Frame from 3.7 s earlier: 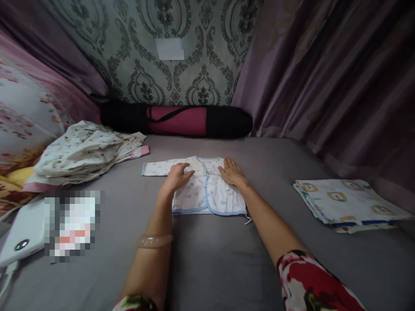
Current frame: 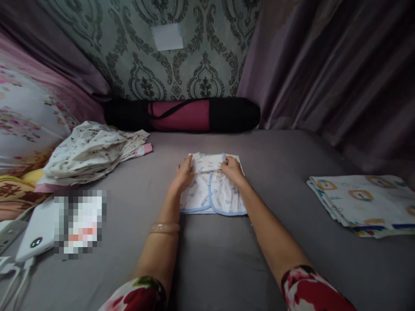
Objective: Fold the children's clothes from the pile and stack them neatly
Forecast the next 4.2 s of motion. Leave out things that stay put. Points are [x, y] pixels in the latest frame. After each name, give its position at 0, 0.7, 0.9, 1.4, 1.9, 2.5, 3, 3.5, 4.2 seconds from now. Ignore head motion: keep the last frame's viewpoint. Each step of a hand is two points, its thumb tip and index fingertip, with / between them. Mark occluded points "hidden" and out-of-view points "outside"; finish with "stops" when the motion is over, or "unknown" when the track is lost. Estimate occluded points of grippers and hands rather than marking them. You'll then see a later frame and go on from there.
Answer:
left hand: [192, 170]/[194, 157] [201, 164]/[205, 154] [205, 165]/[204, 157] [203, 165]/[200, 158] [205, 166]/[199, 159] [203, 165]/[195, 159] [192, 172]/[192, 165] [190, 174]/[192, 167] [191, 173]/[189, 166]

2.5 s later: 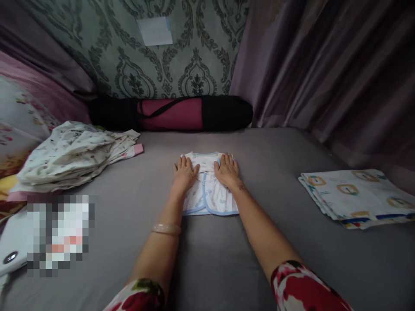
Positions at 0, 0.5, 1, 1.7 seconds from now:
left hand: [197, 165]/[188, 158] [186, 173]/[186, 165] [183, 174]/[185, 167] [184, 173]/[182, 166]
right hand: [216, 162]/[224, 155] [213, 165]/[215, 157] [211, 160]/[217, 153] [187, 157]/[186, 154]

